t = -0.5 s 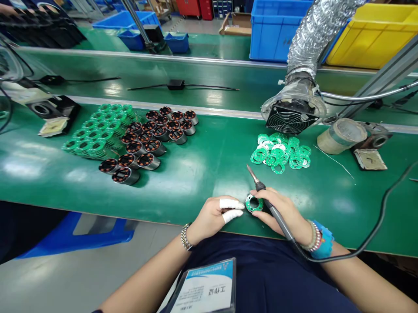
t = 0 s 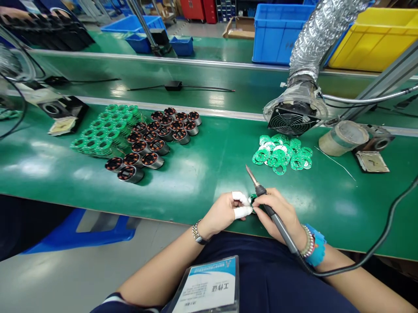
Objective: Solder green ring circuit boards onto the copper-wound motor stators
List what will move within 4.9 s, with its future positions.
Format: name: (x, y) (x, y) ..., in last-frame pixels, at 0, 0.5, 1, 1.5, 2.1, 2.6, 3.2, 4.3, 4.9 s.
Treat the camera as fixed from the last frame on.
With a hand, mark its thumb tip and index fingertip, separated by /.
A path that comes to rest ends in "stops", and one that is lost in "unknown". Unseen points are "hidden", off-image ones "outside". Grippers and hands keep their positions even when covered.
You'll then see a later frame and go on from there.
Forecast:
soldering iron with dark handle: (270, 211) (291, 222) (302, 239) (284, 216) (276, 211) (270, 213) (307, 241) (284, 214) (275, 205)
left hand: (256, 212)/(250, 210) (252, 208)/(247, 210) (250, 208)/(247, 210) (251, 208)/(247, 209) (257, 214)/(254, 216) (256, 211)/(253, 211) (253, 212)/(249, 214) (254, 212)/(250, 213) (249, 203)/(247, 201)
right hand: (260, 208)/(254, 206) (274, 215)/(268, 210) (281, 230)/(269, 225) (270, 214)/(261, 207) (262, 214)/(259, 198) (259, 208)/(253, 205) (288, 234)/(279, 224) (268, 217)/(266, 203) (258, 203)/(257, 189)

